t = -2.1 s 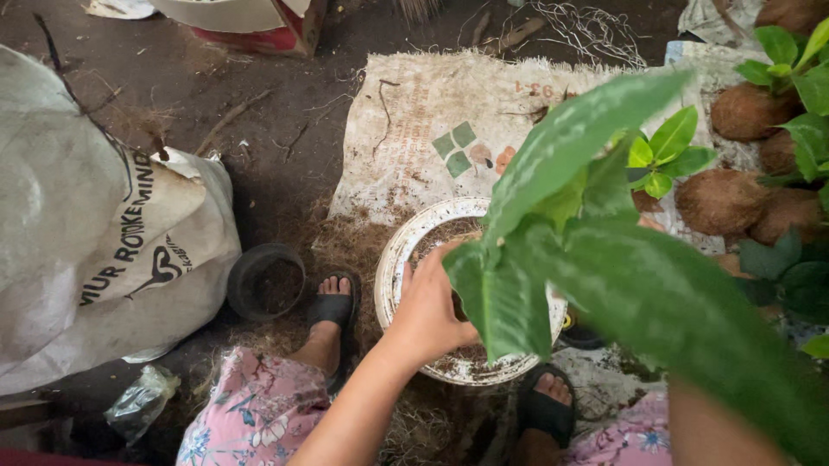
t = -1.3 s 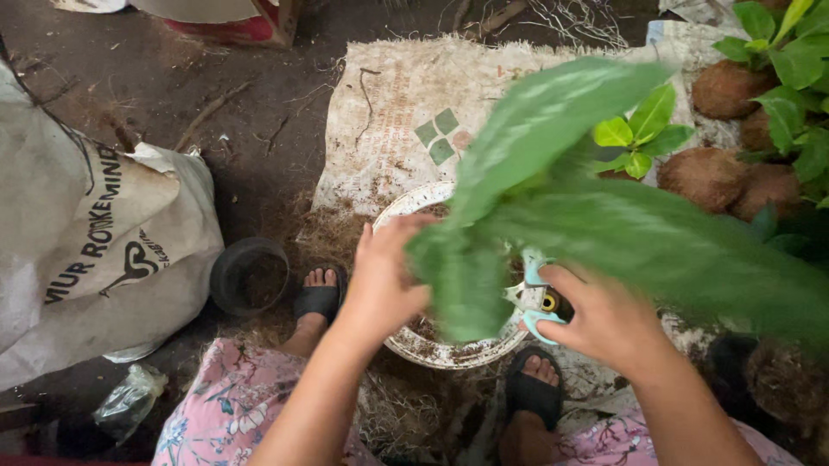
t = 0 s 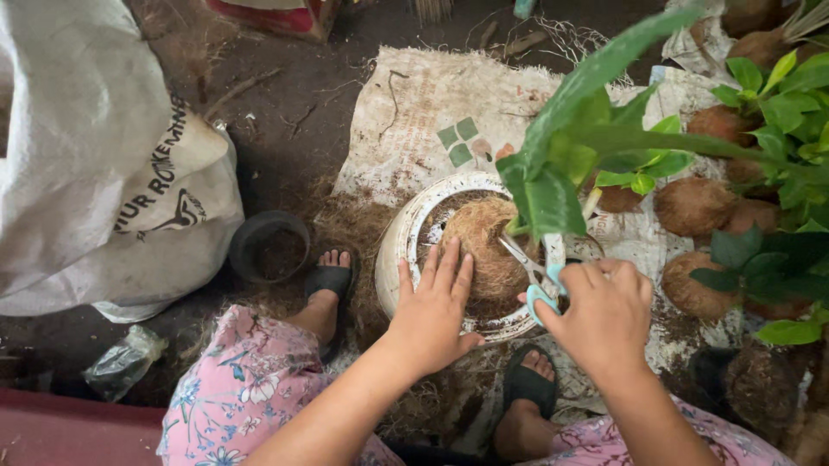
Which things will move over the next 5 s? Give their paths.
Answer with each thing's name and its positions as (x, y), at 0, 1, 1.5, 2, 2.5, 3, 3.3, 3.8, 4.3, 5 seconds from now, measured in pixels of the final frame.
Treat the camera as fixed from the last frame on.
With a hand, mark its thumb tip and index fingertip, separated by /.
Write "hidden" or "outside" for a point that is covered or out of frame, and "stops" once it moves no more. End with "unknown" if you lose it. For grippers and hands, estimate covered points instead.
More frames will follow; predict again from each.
leafy plant with coconut-fibre root ball: (508, 227) (505, 226) (504, 228) (502, 225) (500, 225) stops
scissors with light blue handles: (535, 276) (539, 291) (534, 281) (529, 272) (541, 277) (532, 270) (524, 268) (525, 274) (520, 278) (515, 270)
left hand: (478, 343)/(464, 254) (466, 257)/(475, 213) (474, 251)/(473, 242) (463, 242)/(459, 238) (467, 245)/(465, 240) (464, 244)/(461, 238) (463, 248)/(461, 239) (472, 240)/(469, 216) (469, 228)/(466, 208) (485, 231)/(476, 207)
right hand: (536, 303)/(564, 281) (533, 315)/(569, 314) (529, 309)/(563, 279) (525, 298)/(555, 276) (546, 297)/(569, 278) (532, 296)/(562, 272) (524, 299)/(556, 274) (524, 301)/(555, 287) (520, 304)/(548, 291) (510, 291)/(539, 277)

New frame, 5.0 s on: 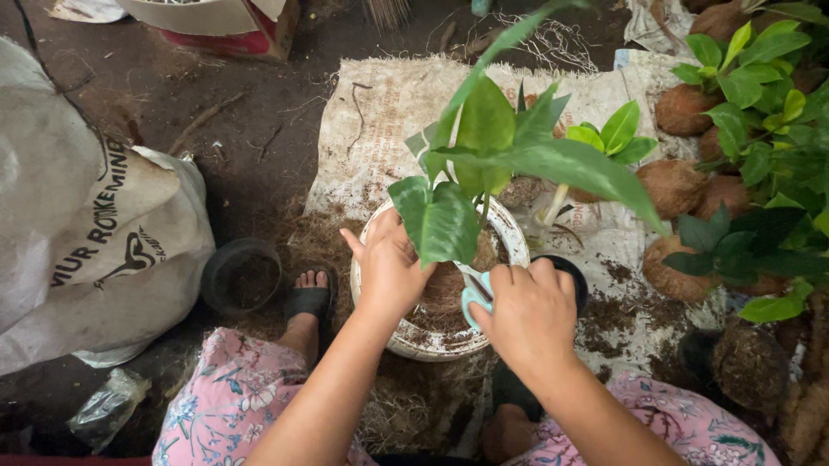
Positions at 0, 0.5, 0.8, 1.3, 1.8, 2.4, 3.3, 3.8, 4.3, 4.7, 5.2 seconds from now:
leafy plant with coconut-fibre root ball: (451, 241) (455, 239) (456, 239) (456, 242) (453, 245) (451, 246) (468, 240) (476, 236) (463, 241) (457, 240) (454, 238)
scissors with light blue handles: (474, 283) (521, 281) (522, 267) (512, 266) (505, 267) (497, 274) (493, 285) (486, 284) (521, 288) (517, 267) (516, 261)
left hand: (441, 247)/(431, 224) (412, 240)/(402, 239) (427, 258)/(414, 224) (441, 281)/(436, 247) (442, 284)/(440, 242) (436, 281)/(426, 226) (453, 281)/(443, 240) (459, 277)/(446, 235) (453, 279)/(436, 243) (451, 279)/(436, 249) (450, 280)/(434, 250)
right hand: (471, 305)/(498, 289) (528, 309)/(545, 284) (536, 292)/(545, 248) (531, 293)/(534, 246) (523, 293)/(524, 227) (516, 301)/(520, 257) (493, 315)/(525, 283) (489, 314)/(516, 293) (545, 305)/(545, 274) (535, 290)/(540, 250) (532, 283)/(537, 251)

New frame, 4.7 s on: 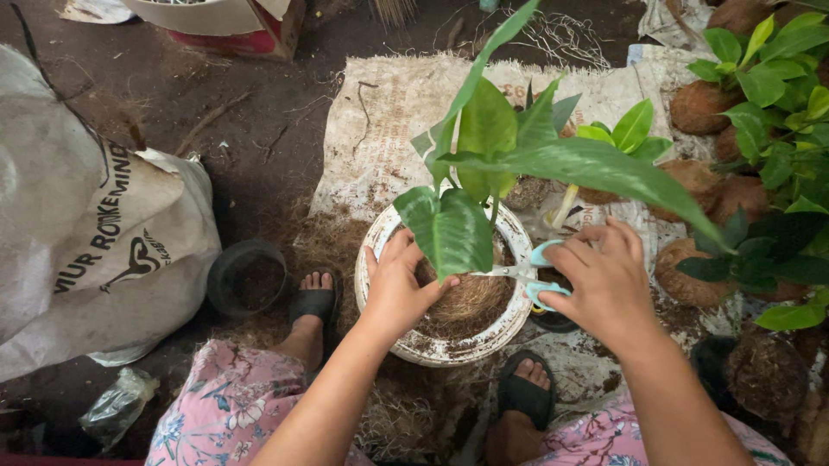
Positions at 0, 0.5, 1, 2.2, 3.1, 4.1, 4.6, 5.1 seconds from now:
leafy plant with coconut-fibre root ball: (461, 243) (459, 242) (461, 241) (455, 246) (453, 249) (436, 283) (470, 257) (479, 261)
scissors with light blue handles: (523, 272) (522, 266) (522, 266) (522, 253) hidden hidden (512, 250) hidden
left hand: (455, 284)/(440, 252) (454, 285)/(439, 254) (455, 284)/(439, 255) (468, 277)/(429, 225) (425, 255)/(427, 238) (413, 299)/(415, 279) (472, 285)/(459, 254) (473, 278)/(463, 247)
right hand: (542, 296)/(548, 255) (539, 289)/(545, 256) (537, 286)/(542, 257) (519, 275)/(541, 256) (500, 265)/(503, 232) (493, 269)/(507, 258) (558, 243)/(571, 214) (515, 247)/(516, 220)

